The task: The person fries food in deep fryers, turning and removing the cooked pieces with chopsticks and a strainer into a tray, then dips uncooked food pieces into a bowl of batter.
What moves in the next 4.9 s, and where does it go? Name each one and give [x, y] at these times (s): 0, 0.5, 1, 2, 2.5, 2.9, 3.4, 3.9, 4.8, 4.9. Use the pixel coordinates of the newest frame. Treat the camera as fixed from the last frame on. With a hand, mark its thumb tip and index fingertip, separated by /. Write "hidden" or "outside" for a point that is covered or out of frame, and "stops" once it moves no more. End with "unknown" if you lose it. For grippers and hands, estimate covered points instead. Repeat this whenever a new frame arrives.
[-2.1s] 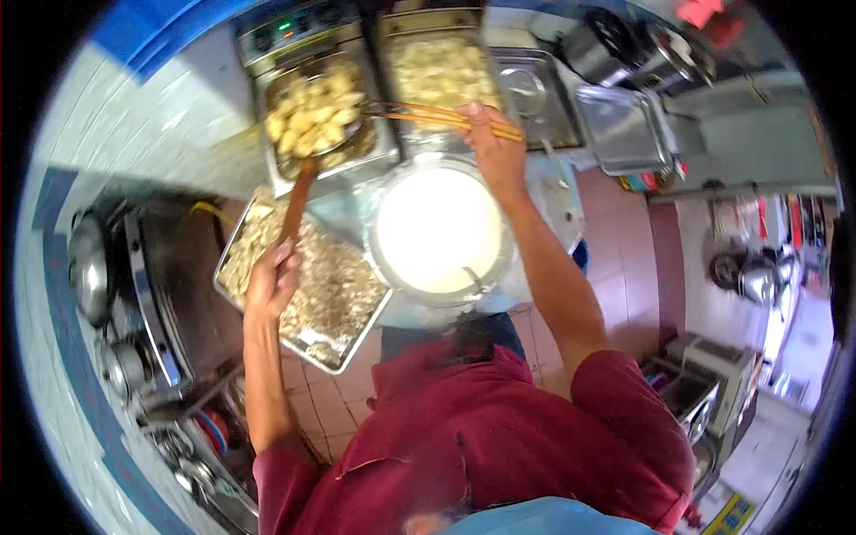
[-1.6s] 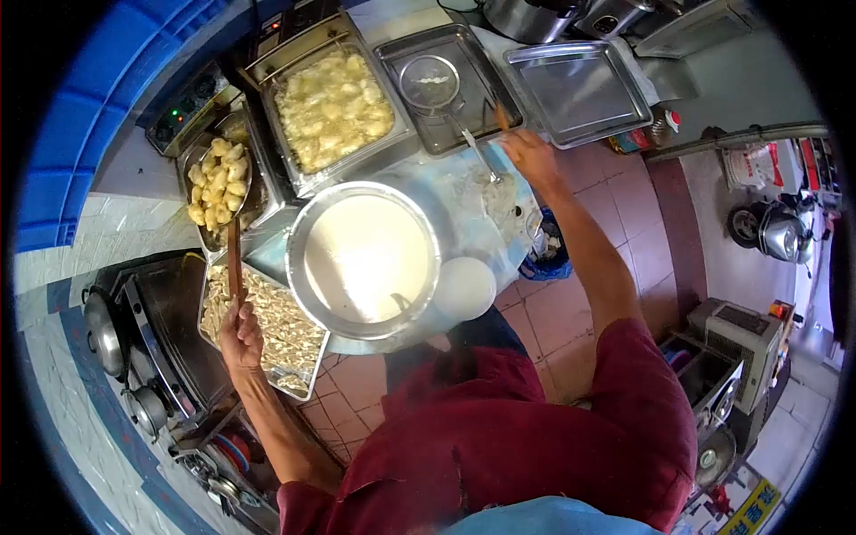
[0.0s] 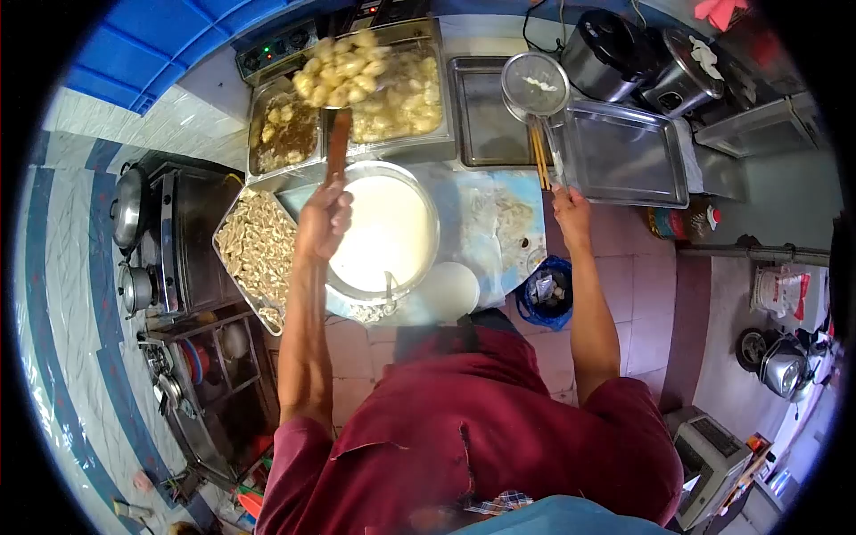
large strainer with wooden handle: [341, 100] [496, 130] [491, 154] [485, 147] stops
fine mesh metal skimmer: [536, 90] [569, 73] [526, 83] [238, 139] [221, 143] [256, 143] [250, 149] [234, 147] [260, 153] [264, 149]
wire spider skimmer with metal handle: hidden [574, 90] [530, 98] [266, 98] [267, 113] [278, 141] [265, 153] [265, 141] [272, 128] [293, 107]
large batch of fried battered pieces: [341, 72] [501, 106] [495, 131] stops
small batch of fried battered pieces: [278, 120] [278, 120] [278, 120] [278, 120] [278, 120] [278, 120] [234, 164] [241, 145] [265, 125] [282, 104]
left hand: [337, 184]/[344, 181] [476, 208]/[480, 208] [476, 230]/[480, 230] [265, 200]/[277, 198] [229, 202]/[238, 206] [234, 192]/[235, 194] [246, 201]/[249, 207] [245, 199]/[252, 210] [265, 191]/[280, 191] [266, 191]/[280, 190]
right hand: [555, 185]/[555, 197] [582, 184]/[581, 196] [544, 181]/[544, 192] [316, 124]/[328, 118] [304, 113]/[309, 111] [322, 146]/[334, 137] [309, 164]/[312, 170] [319, 165]/[320, 168] [330, 164]/[331, 168] [353, 151]/[355, 155]

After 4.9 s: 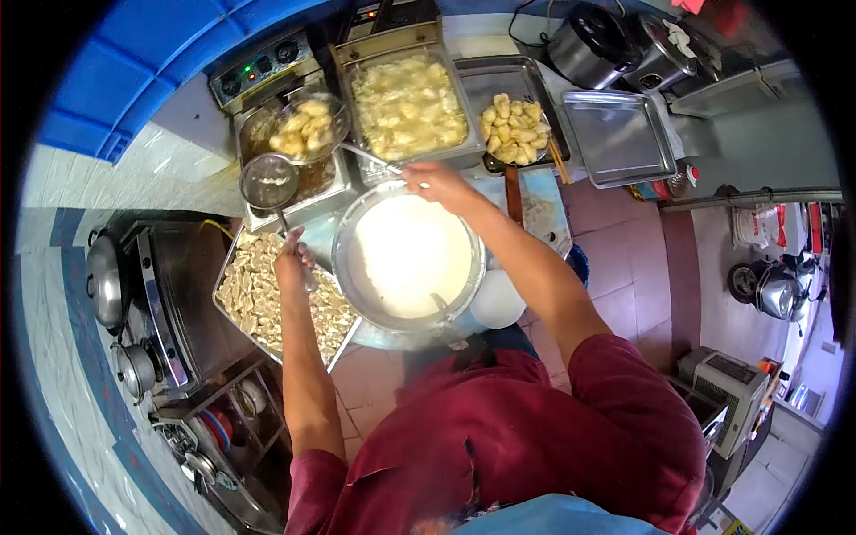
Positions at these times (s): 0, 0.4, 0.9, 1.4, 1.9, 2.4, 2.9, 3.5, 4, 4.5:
fine mesh metal skimmer: [270, 185] [283, 178] [283, 182] [266, 201] [271, 200] [273, 192] [263, 205] [261, 187] [261, 193] [253, 171]
wire spider skimmer with metal handle: [312, 130] [504, 62] [521, 85] [519, 103] stops
small white wiping cloth: [425, 339] [425, 339] [425, 339] [425, 339] [376, 296] [319, 242] [312, 237] [406, 348] [420, 332] [420, 332]
small batch of fried battered pieces: [304, 127] [497, 57] [514, 83] [509, 89] stops
left hand: [288, 234]/[302, 229] [298, 226]/[313, 223] [299, 231]/[317, 220] [298, 246]/[303, 233] [314, 251]/[319, 242] [317, 250]/[320, 239] [294, 221]/[306, 222] [287, 205]/[291, 205] [290, 212]/[293, 214] [283, 224]/[299, 222]
right hand: [403, 174]/[404, 179] [560, 119]/[554, 117] [566, 138]/[565, 138] [456, 343]/[464, 340] [400, 339]/[408, 327] [314, 235]/[325, 229] [296, 241]/[315, 238] [395, 352]/[407, 342] [420, 350]/[432, 341] [334, 239]/[334, 221]

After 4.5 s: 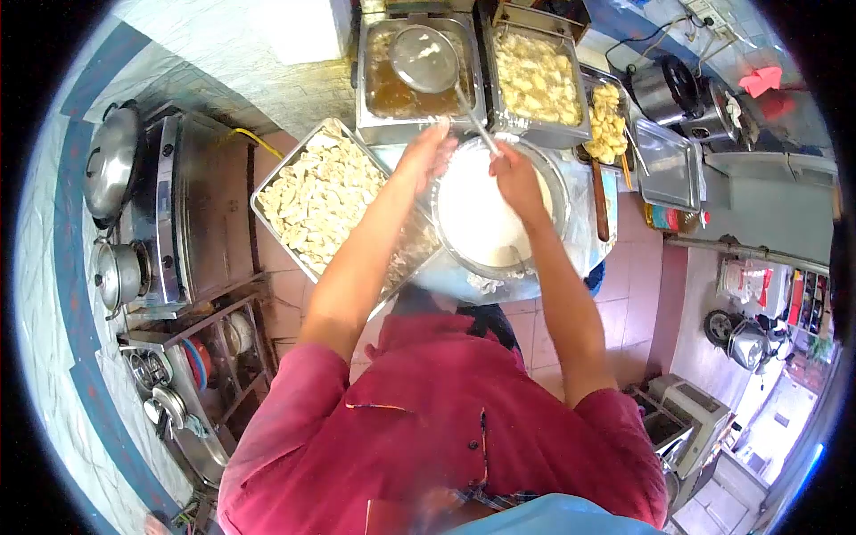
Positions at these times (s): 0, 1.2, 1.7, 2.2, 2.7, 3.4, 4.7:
fine mesh metal skimmer: [427, 62] [410, 100] [418, 108] [447, 60] [445, 57] [425, 98] [445, 95]
left hand: [445, 122]/[449, 130] [379, 395]/[388, 397] [366, 370]/[371, 368] [370, 378]/[373, 376] [378, 392]/[385, 393] [373, 380]/[379, 377] [378, 379]/[385, 383]
right hand: [493, 157]/[491, 142] [489, 136]/[477, 122] [519, 147]/[501, 136] [543, 89]/[526, 73] [530, 74]/[516, 66] [501, 130]/[495, 125] [515, 131]/[512, 138]

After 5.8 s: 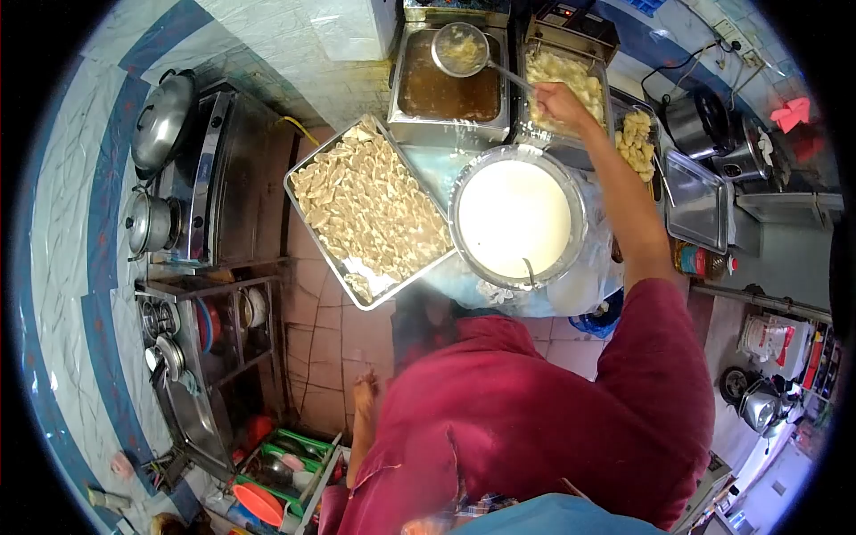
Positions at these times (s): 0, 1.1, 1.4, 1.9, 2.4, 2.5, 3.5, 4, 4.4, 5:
fine mesh metal skimmer: [461, 51] [460, 64] [471, 81] [441, 97] [450, 86] [461, 90] [438, 65] [475, 59] [453, 95] [439, 68]
right hand: [533, 93]/[528, 94] [540, 109]/[534, 111] [548, 118]/[549, 123] [495, 134]/[495, 138] [512, 129]/[511, 133] [521, 130]/[520, 133] [498, 109]/[495, 105] [548, 99]/[548, 94] [525, 139]/[520, 143] [493, 99]/[491, 102]

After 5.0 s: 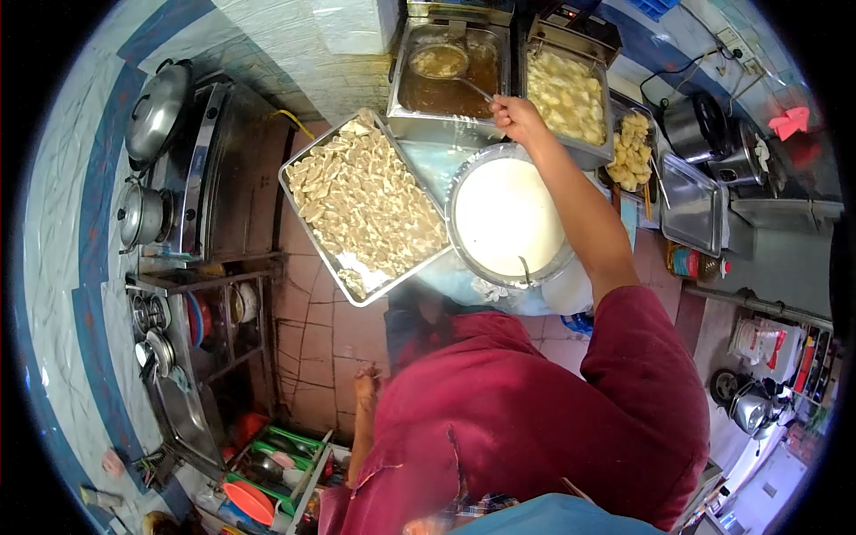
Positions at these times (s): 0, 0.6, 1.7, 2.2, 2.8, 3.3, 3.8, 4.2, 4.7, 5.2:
fine mesh metal skimmer: [441, 63] [472, 65] [446, 56] [469, 80] [442, 63] [476, 52] [453, 93] [441, 61] [477, 55] [459, 93]
right hand: [495, 96]/[493, 99] [554, 102]/[551, 98] [517, 96]/[514, 97] [549, 124]/[544, 130] [493, 97]/[492, 101] [555, 94]/[552, 87] [527, 140]/[523, 142] [500, 100]/[498, 102] [563, 91]/[559, 83] [535, 143]/[529, 145]

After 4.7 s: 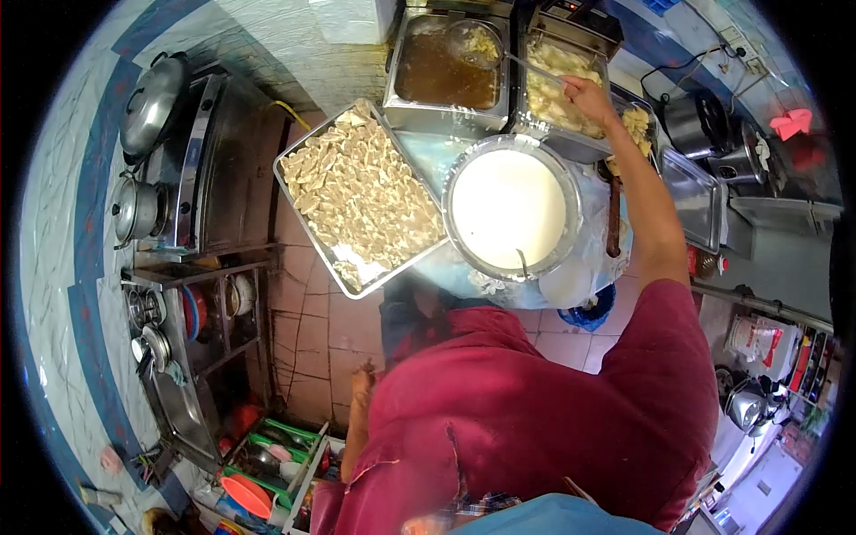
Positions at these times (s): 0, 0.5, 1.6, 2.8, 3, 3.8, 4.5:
fine mesh metal skimmer: [476, 45] [457, 84] [477, 60] [465, 42] [475, 52] [439, 63] [467, 39]
right hand: [563, 83]/[560, 75] [534, 135]/[528, 137] [558, 102]/[555, 96] [547, 82]/[542, 79] [562, 92]/[558, 87] [500, 98]/[499, 102] [531, 103]/[525, 100]

